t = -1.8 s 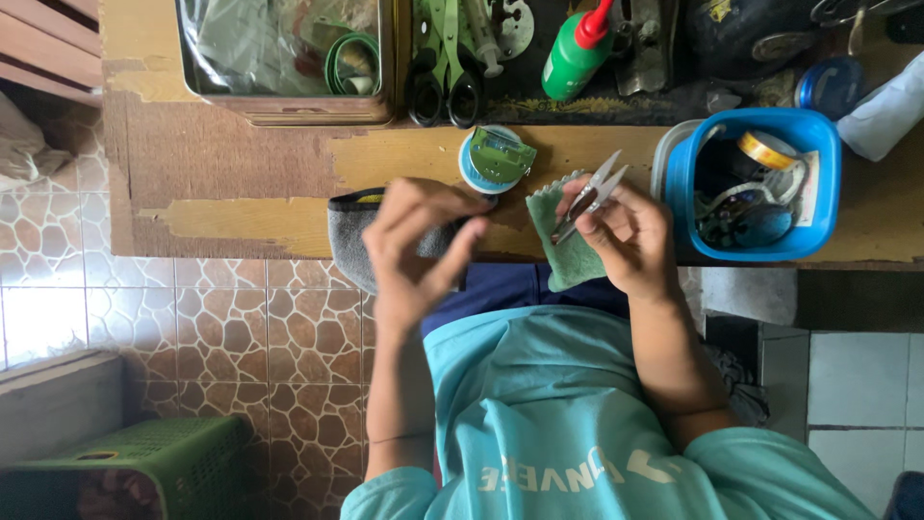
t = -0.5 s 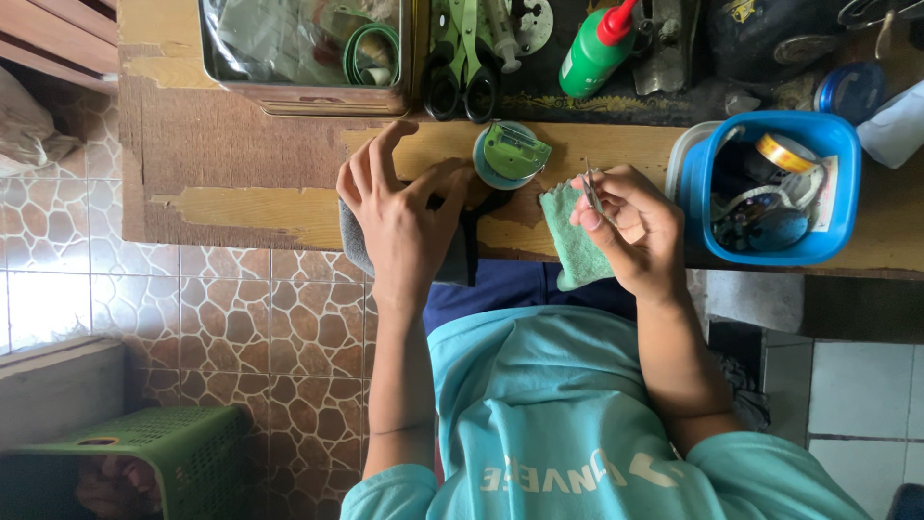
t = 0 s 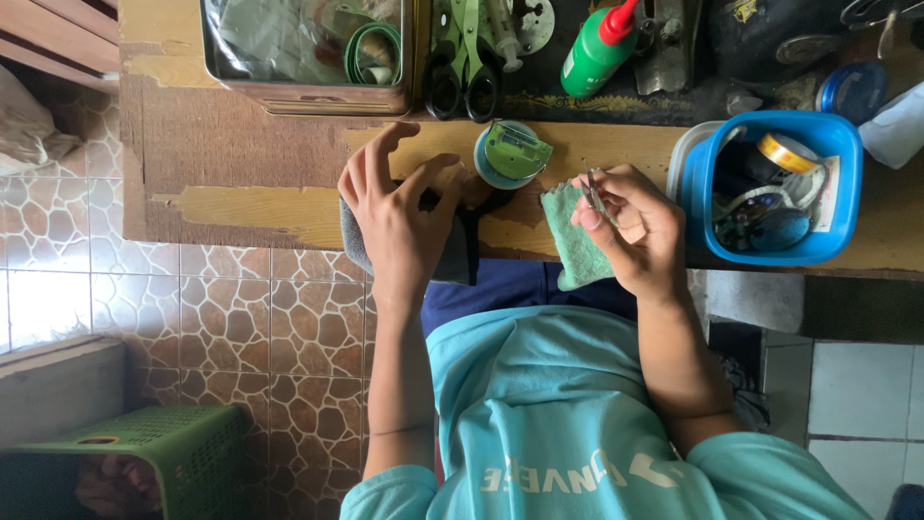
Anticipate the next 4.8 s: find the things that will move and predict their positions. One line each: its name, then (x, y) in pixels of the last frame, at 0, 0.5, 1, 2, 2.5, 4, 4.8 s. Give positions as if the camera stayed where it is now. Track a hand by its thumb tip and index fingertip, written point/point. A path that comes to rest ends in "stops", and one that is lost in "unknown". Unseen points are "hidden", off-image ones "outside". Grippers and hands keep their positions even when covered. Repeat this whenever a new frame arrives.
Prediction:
small metal thread snips: (598, 201) (591, 192) (589, 187) (587, 189) (582, 191) (599, 191) (618, 211)
clear plastic syringe: (502, 32) (502, 32) (502, 32) (502, 32) (502, 32) (523, 59) (540, 68)
left hand: (457, 178)/(448, 158) (447, 169)/(440, 155) (445, 167)/(435, 160) (437, 163)/(428, 154) (483, 143)/(467, 117) (542, 111)/(531, 93) (597, 132)/(594, 116)
right hand: (585, 214)/(581, 185) (581, 211)/(581, 179) (579, 204)/(571, 182) (579, 208)/(580, 173) (579, 209)/(582, 169) (589, 209)/(586, 174) (614, 236)/(604, 200)

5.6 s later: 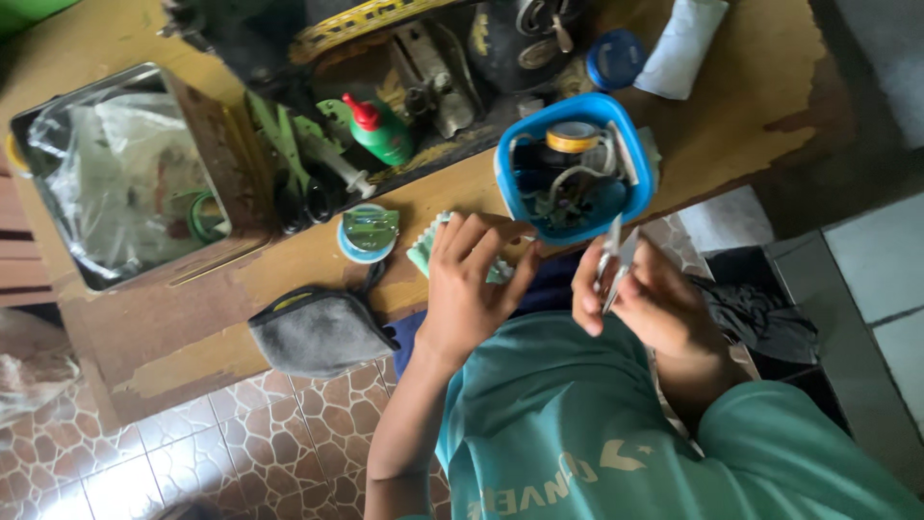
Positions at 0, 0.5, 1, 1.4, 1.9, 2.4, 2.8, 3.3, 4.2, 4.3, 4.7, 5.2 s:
small metal thread snips: (614, 263) (707, 171) (684, 184) (684, 169) (696, 170) (661, 269) (488, 294) (453, 269) (473, 245) (469, 247) (441, 252) (425, 268)
small folded paper strip: (650, 150) (650, 150) (650, 150) (650, 150) (665, 166) (592, 270) (434, 300) (402, 278) (392, 280) (386, 285) (351, 288) (349, 290)
left hand: (534, 249)/(528, 232) (598, 264)/(598, 254) (589, 265)/(591, 258) (571, 267)/(572, 260) (639, 303)/(639, 292) (570, 290)/(560, 259) (427, 300)/(419, 297) (400, 289)/(393, 281) (395, 291)/(375, 272) (402, 290)/(385, 282) (368, 284)/(364, 287) (367, 288)/(360, 289)
right hand: (638, 281)/(598, 253) (680, 176)/(689, 159) (668, 174)/(678, 164) (672, 172)/(681, 148) (669, 180)/(689, 176) (606, 273)/(612, 269) (449, 316)/(449, 296) (422, 286)/(418, 268) (437, 262)/(443, 267) (431, 264)/(438, 267) (426, 280)/(416, 246) (420, 287)/(410, 269)

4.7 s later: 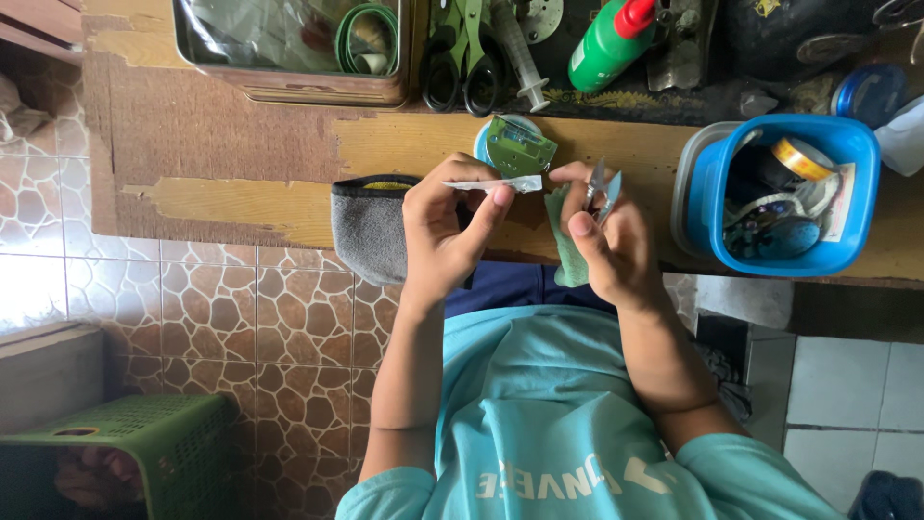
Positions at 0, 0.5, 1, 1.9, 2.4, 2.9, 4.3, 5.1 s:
small metal thread snips: (601, 198) (569, 206) (551, 217) (548, 219) stops
small folded paper strip: (494, 185) (491, 186) (491, 191) (500, 198) stops
left hand: (508, 190)/(499, 191) (504, 194)/(494, 192) (505, 198)/(493, 195) (512, 202)/(503, 197) stops
right hand: (577, 220)/(562, 177) (557, 223)/(545, 198) (540, 237)/(534, 213) (538, 236)/(534, 228) stops

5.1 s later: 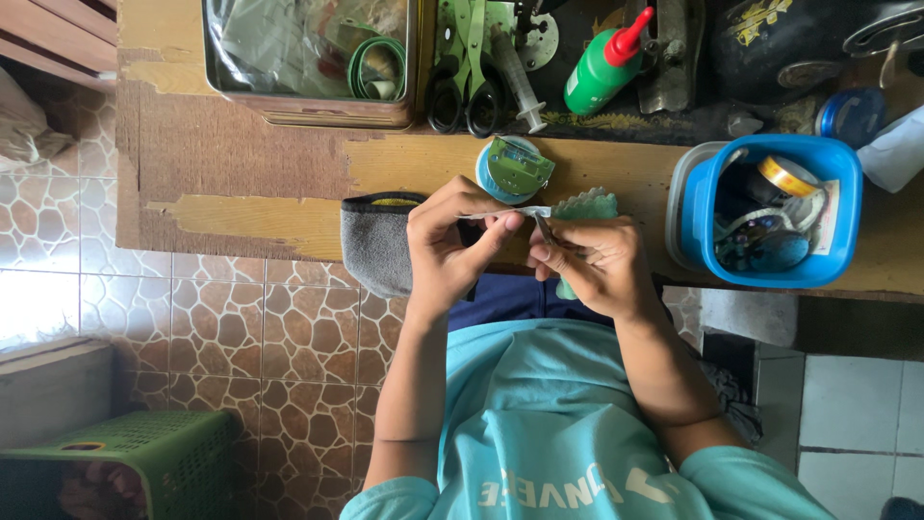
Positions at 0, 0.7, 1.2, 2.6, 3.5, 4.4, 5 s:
small folded paper strip: (505, 212) (506, 213) (507, 212) (505, 214) (500, 211) (462, 218) (495, 189)
left hand: (516, 219)/(506, 211) (517, 218)/(508, 209) (517, 218)/(508, 209) (516, 220)/(505, 214) (512, 215)/(500, 214) (480, 217)/(457, 228) (500, 214)/(489, 211)
right hand: (537, 247)/(532, 242) (536, 247)/(532, 242) (536, 246)/(533, 243) (538, 249)/(535, 240) (541, 245)/(537, 240) (545, 236)/(537, 223) (542, 240)/(534, 222)

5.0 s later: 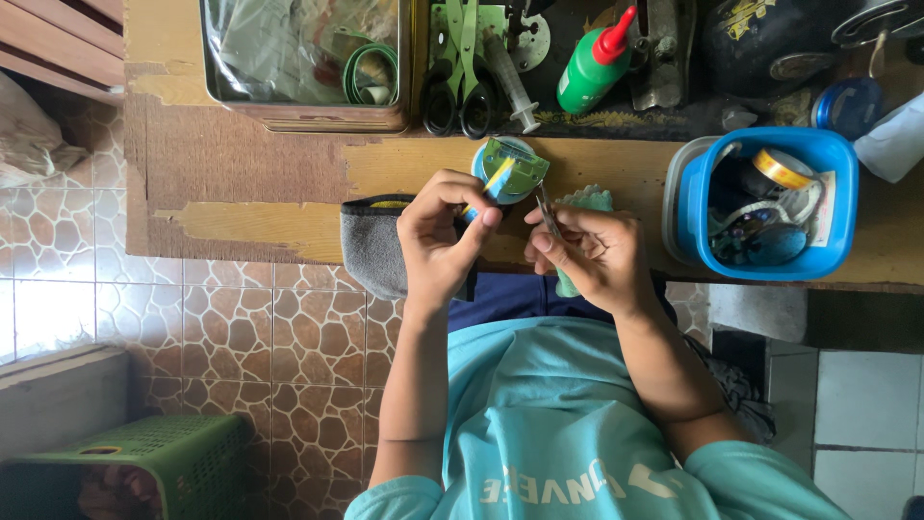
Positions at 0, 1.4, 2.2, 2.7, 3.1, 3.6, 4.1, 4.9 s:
small metal thread snips: (547, 215) (540, 225) (536, 224) (540, 225) (543, 224) (544, 223) (550, 221) (583, 220)
small folded paper strip: (491, 188) (520, 205) (520, 204) (517, 201) (513, 201) (512, 193) (520, 185) (558, 185)
left hand: (496, 213)/(485, 210) (510, 216)/(503, 198) (511, 221)/(498, 204) (503, 210)/(493, 197) (502, 210)/(492, 194) (492, 208)/(484, 199) (497, 199)/(489, 186) (527, 198)/(524, 180)
right hand: (539, 238)/(532, 220) (534, 241)/(531, 243) (532, 243)/(530, 248) (534, 245)/(530, 233) (536, 239)/(532, 244) (538, 242)/(532, 226) (542, 239)/(535, 226) (575, 236)/(565, 218)

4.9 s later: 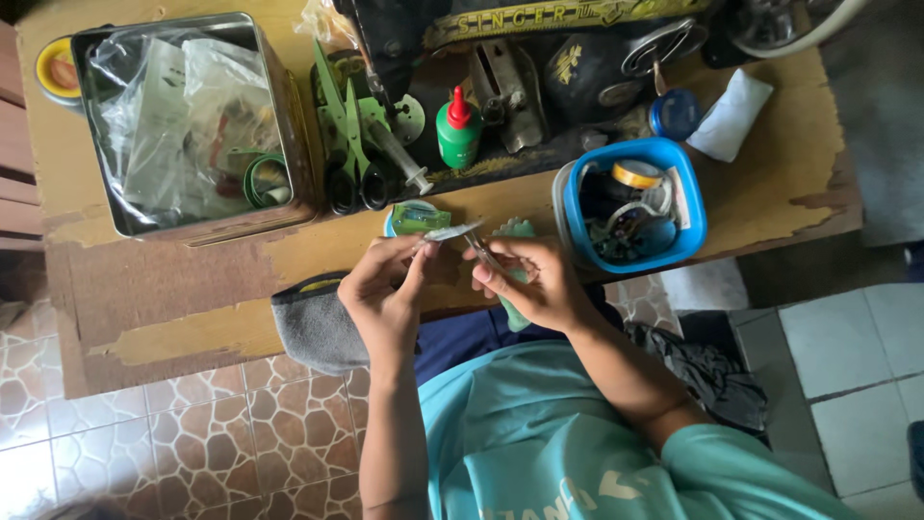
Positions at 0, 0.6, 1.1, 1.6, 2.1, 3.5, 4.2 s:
small folded paper strip: (450, 233) (433, 226) (452, 235) (454, 234) (456, 235) stops
left hand: (427, 251)/(419, 237) (412, 248)/(412, 249) (430, 251)/(424, 248) (429, 252)/(424, 248) (434, 253)/(428, 254) (441, 258)/(435, 259) (442, 257)/(433, 261)

